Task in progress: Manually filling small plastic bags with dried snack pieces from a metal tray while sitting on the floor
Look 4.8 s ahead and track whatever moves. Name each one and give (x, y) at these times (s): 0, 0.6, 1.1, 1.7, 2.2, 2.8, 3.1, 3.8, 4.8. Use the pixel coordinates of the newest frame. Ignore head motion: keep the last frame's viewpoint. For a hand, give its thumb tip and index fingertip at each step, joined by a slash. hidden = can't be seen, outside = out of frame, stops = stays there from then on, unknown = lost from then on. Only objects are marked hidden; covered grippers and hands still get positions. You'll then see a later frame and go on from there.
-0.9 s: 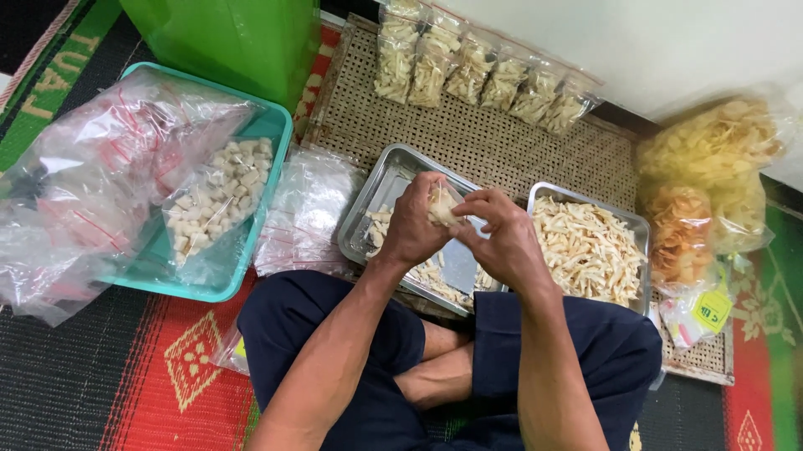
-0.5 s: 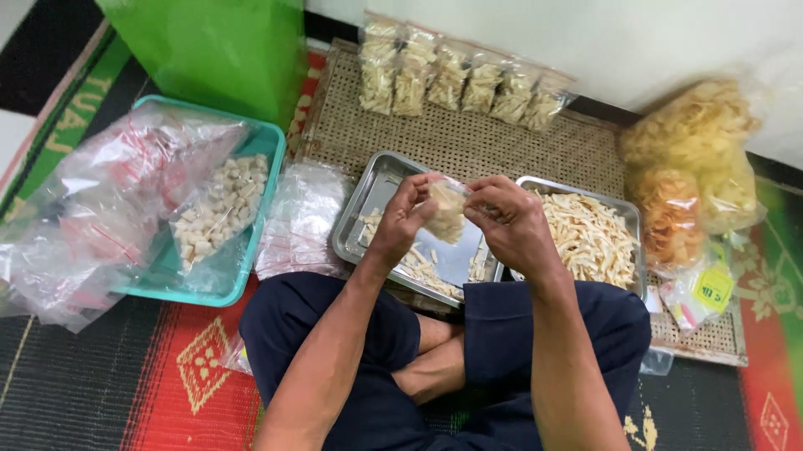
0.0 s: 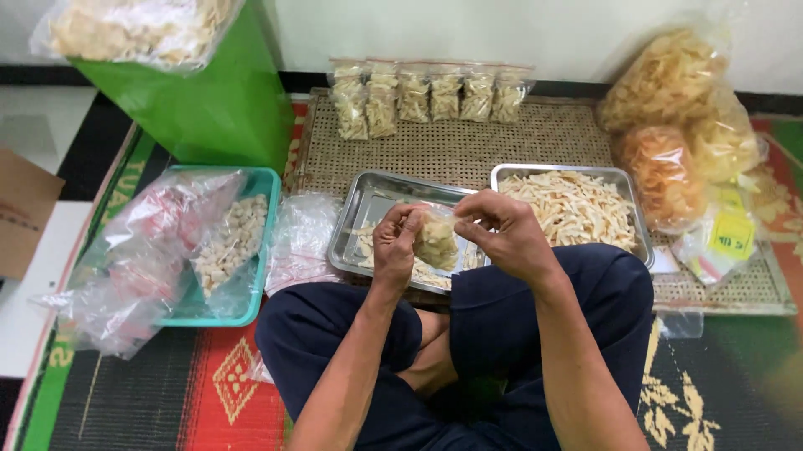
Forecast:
small clear zip bag of snack pieces: (435, 238) (442, 194) (426, 165) (426, 175) (425, 176) (428, 176) (432, 179) (426, 184) (406, 106)
left hand: (415, 208)/(423, 205) (425, 166)/(430, 164) (408, 136)/(413, 138) (408, 147)/(412, 149) (407, 149)/(409, 151) (415, 155)/(413, 158) (424, 159)/(423, 162) (422, 169)/(413, 177) (368, 149)/(362, 151)
right hand: (454, 227)/(452, 214) (459, 182)/(456, 174) (443, 151)/(440, 148) (449, 154)/(447, 151) (442, 151)/(442, 153) (439, 155)/(438, 157) (437, 162)/(437, 165) (431, 169)/(432, 171) (420, 90)/(422, 79)

